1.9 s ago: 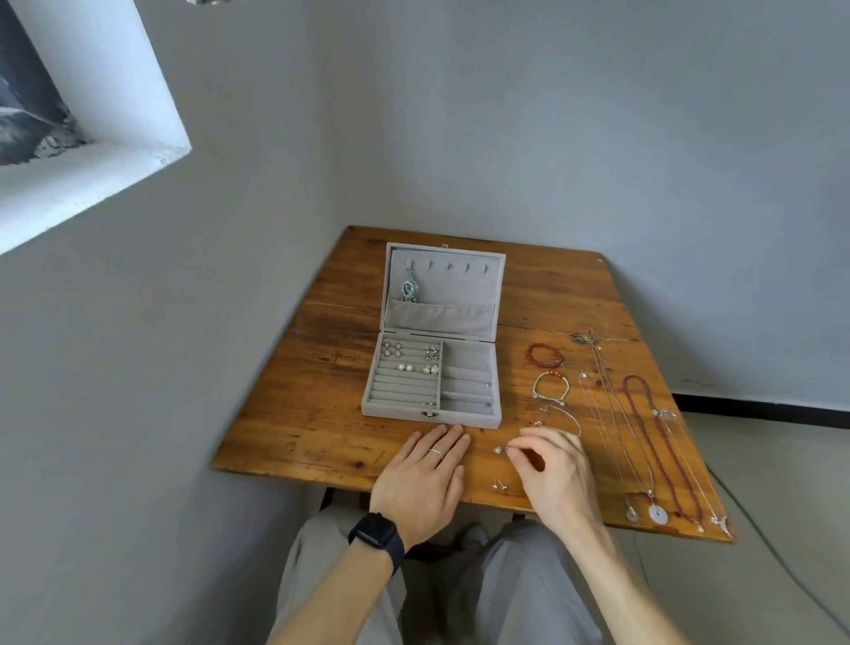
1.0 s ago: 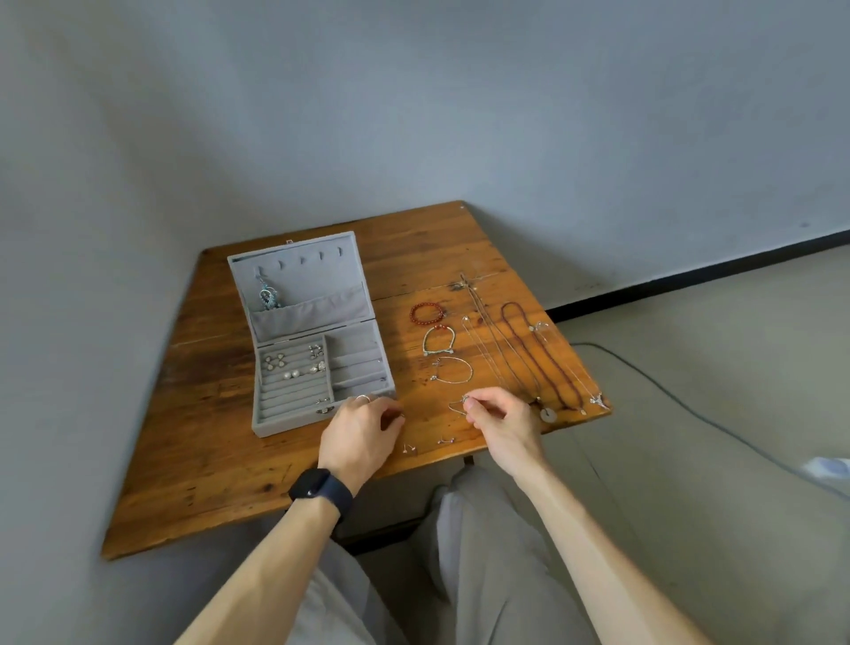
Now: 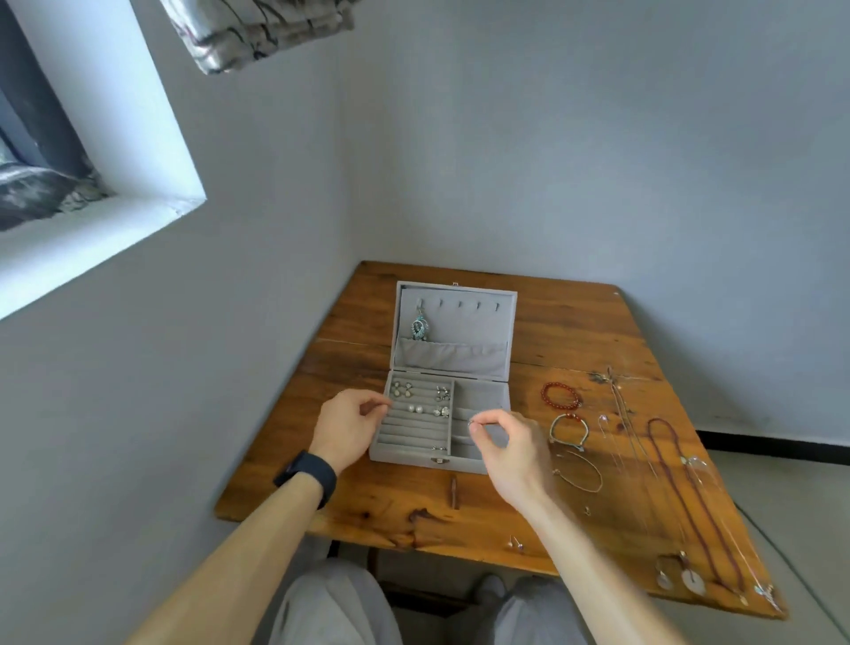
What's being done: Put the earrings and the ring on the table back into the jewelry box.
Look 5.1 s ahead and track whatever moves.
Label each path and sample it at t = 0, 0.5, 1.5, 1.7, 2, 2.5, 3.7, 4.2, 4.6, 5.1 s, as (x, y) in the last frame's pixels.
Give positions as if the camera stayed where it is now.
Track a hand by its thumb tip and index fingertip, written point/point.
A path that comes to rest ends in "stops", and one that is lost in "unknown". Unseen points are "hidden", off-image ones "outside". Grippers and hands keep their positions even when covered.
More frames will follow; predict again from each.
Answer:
pearl stud earring: (471, 422) (458, 424) hidden hidden hidden hidden (397, 406) stops
small silver stud earring: (550, 549) (550, 549) (550, 549) (550, 549) (550, 549) (550, 549) (550, 549) (550, 549) (539, 524) (524, 493)
small silver stud earring: hidden hidden hidden hidden hidden hidden hidden (571, 553) (575, 552) (584, 540)
left hand: (383, 404)/(391, 400) (387, 400)/(398, 403) (381, 428)/(386, 405) (379, 427)/(385, 408) (380, 430)/(385, 413) (377, 429)/(384, 411) (487, 523)/(492, 489) (472, 500)/(484, 452) (568, 553)/(557, 523) (526, 484)/(527, 491)
right hand: (472, 426)/(469, 425) (460, 430)/(459, 429) (407, 398)/(407, 396) (394, 401)/(397, 399) (391, 401)/(394, 397) (399, 401)/(400, 397) (568, 562)/(569, 546) (575, 562)/(571, 554) (575, 562)/(573, 555) (585, 546)/(580, 540)

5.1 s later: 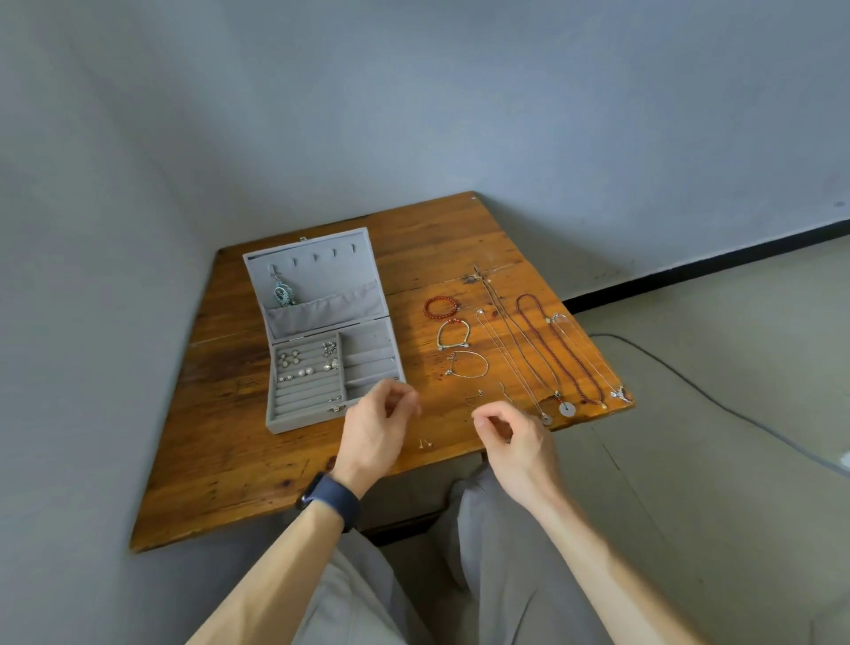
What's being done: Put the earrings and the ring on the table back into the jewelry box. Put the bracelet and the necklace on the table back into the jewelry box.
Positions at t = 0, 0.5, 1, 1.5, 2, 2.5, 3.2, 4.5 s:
small silver stud earring: (416, 400) (277, 398) (279, 410) hidden hidden hidden hidden (276, 412)
small silver stud earring: (474, 416) (354, 357) (347, 367) (345, 368) (286, 408) (278, 411) (277, 411) (284, 411)
left hand: (413, 393)/(416, 398) (273, 402)/(276, 388) (270, 407)/(277, 410) (268, 409)/(275, 390) (282, 424)/(258, 395) (277, 425)/(256, 395) (276, 427)/(255, 397) (424, 307)/(424, 307)
right hand: (477, 421)/(473, 417) (358, 361)/(352, 363) (349, 370)/(344, 369) (349, 372)/(343, 372) (279, 401)/(285, 401) (276, 407)/(278, 408) (268, 410)/(274, 400) (460, 332)/(456, 331)

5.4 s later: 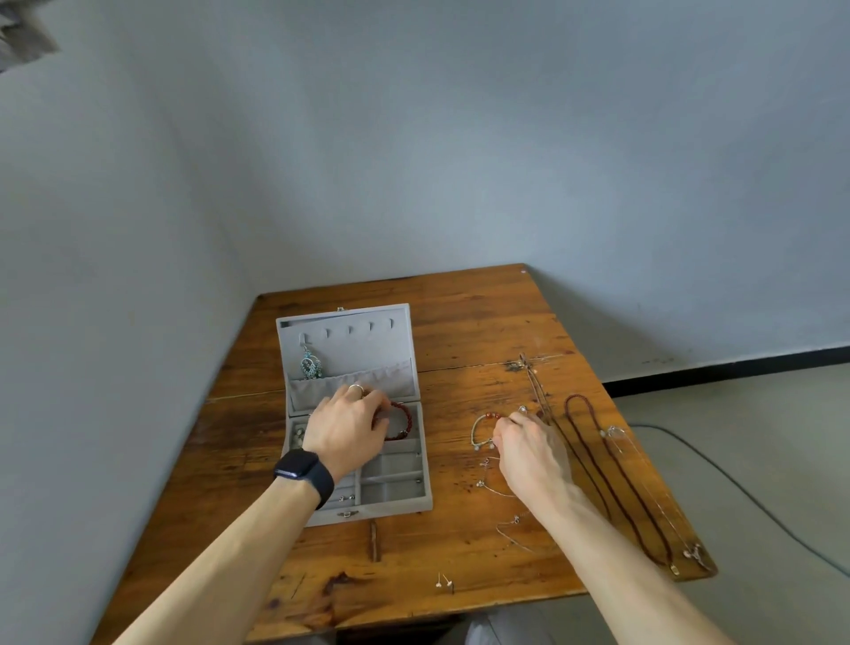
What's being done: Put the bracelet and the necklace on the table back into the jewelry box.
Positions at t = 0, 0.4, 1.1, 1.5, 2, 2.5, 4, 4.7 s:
silver bracelet with red accents: (489, 431) (489, 433) (397, 420) (398, 428) stops
thin silver bangle: (497, 476) (497, 476) hidden hidden hidden (501, 479) (398, 458) (397, 465)
left hand: (385, 412)/(387, 401) (376, 440)/(379, 435) (374, 412)/(370, 398) (372, 420)/(365, 416) (378, 439)/(379, 406) (407, 498)/(390, 448) (380, 521)/(374, 476) (376, 529)/(370, 484)
right hand: (505, 434)/(497, 424) (507, 435)/(499, 434) (407, 408)/(403, 412) (414, 419)/(413, 417) (428, 432)/(415, 417) (507, 495)/(507, 485) (408, 454)/(407, 450) (417, 473)/(412, 454)

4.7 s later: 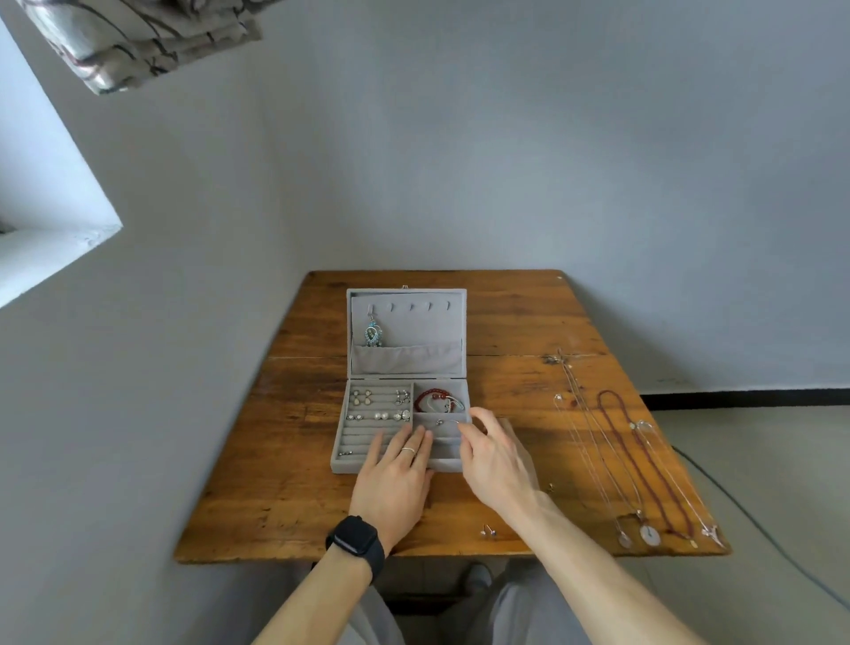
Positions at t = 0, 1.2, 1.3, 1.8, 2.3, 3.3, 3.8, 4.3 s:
cord necklace with round white pendant: (599, 442) (600, 445) (600, 442) (610, 396) (613, 382) (402, 367) (346, 289) (395, 295)
left hand: (425, 482)/(422, 442) (448, 502)/(447, 454) (449, 501)/(448, 453) (593, 377)/(625, 426) (585, 297)/(598, 302) (302, 309)/(318, 317) (270, 208)/(284, 209) (373, 235)/(381, 241)
right hand: (466, 437)/(460, 422) (655, 565)/(656, 562) (658, 545)/(656, 548) (637, 359)/(636, 356) (709, 475)/(722, 467) (509, 416)/(509, 407) (408, 323)/(405, 323) (409, 317)/(402, 305)

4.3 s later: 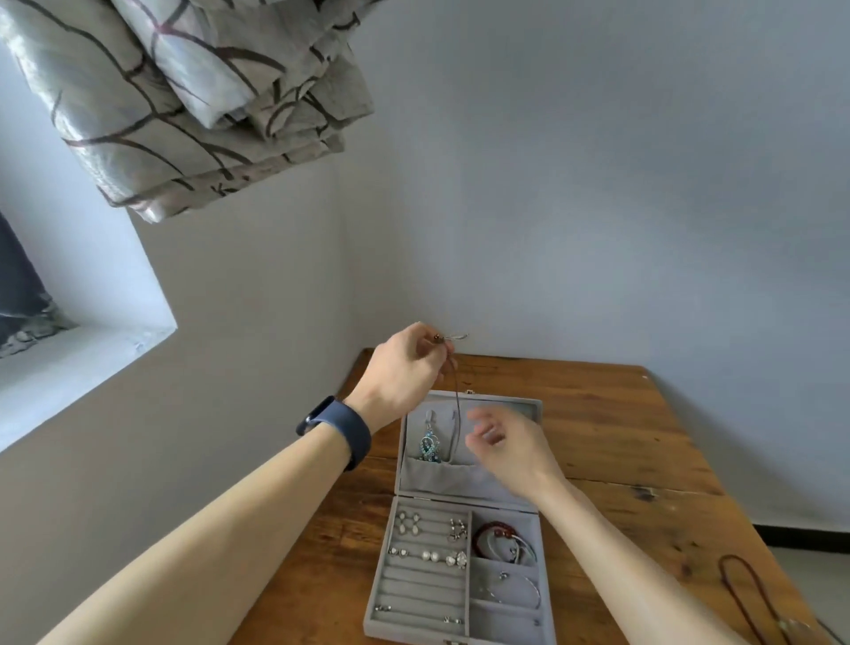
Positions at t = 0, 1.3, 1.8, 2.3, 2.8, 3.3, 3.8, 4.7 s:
cord necklace with round white pendant: (457, 403) (458, 409) (452, 422) (459, 433) (452, 424) (449, 424) (462, 438) (451, 442)
left hand: (440, 343)/(449, 351) (439, 360)/(443, 362) (442, 402)/(448, 397) (442, 424)/(446, 418) (431, 432)/(434, 429) (436, 436)/(435, 431) (445, 476)/(444, 445) (409, 452)/(398, 437)
right hand: (473, 434)/(466, 417) (472, 447)/(476, 451) (476, 448)/(463, 426) (474, 418)/(474, 417) (467, 416)/(470, 414) (465, 425)/(468, 427) (491, 462)/(489, 453) (469, 490)/(464, 461)

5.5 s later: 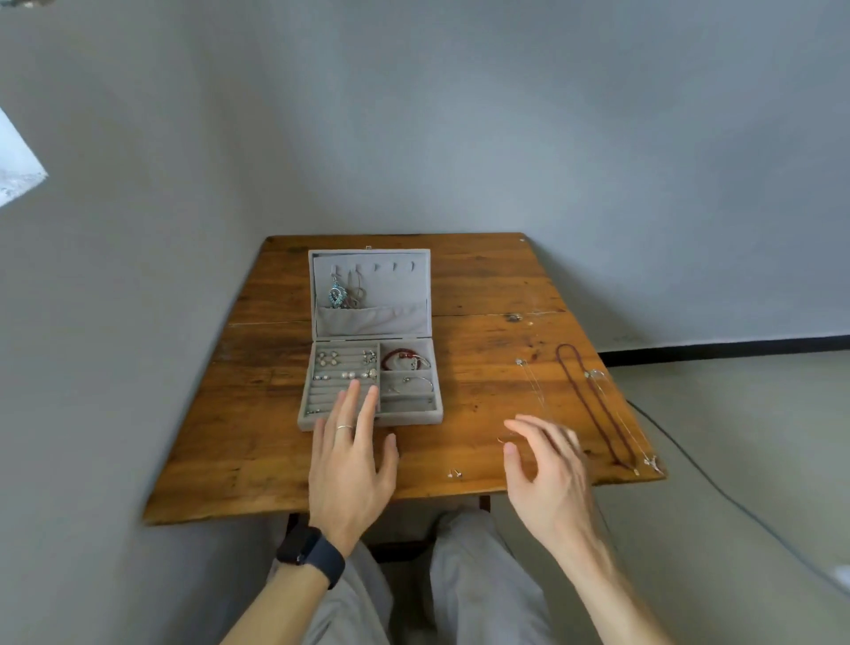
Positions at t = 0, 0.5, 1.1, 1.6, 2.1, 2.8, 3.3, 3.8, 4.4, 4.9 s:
dark red cord necklace: (594, 403) (594, 403) (582, 402) (582, 394) (591, 367) (430, 334) (377, 319) (362, 261) (381, 280) (379, 306)
left hand: (390, 440)/(371, 391) (386, 470)/(376, 434) (387, 470)/(375, 437) (564, 417)/(573, 446) (620, 337)/(632, 349) (386, 288)/(384, 295) (303, 249)/(311, 267) (320, 146)/(317, 169) (371, 188)/(365, 200) (368, 254)/(367, 259)
right hand: (512, 447)/(510, 427) (632, 472)/(641, 461) (619, 496)/(614, 478) (642, 413)/(629, 400) (673, 394)/(667, 386) (538, 378)/(540, 375) (454, 351)/(454, 340) (398, 284)/(392, 285) (394, 293)/(386, 298) (384, 277)/(380, 274)

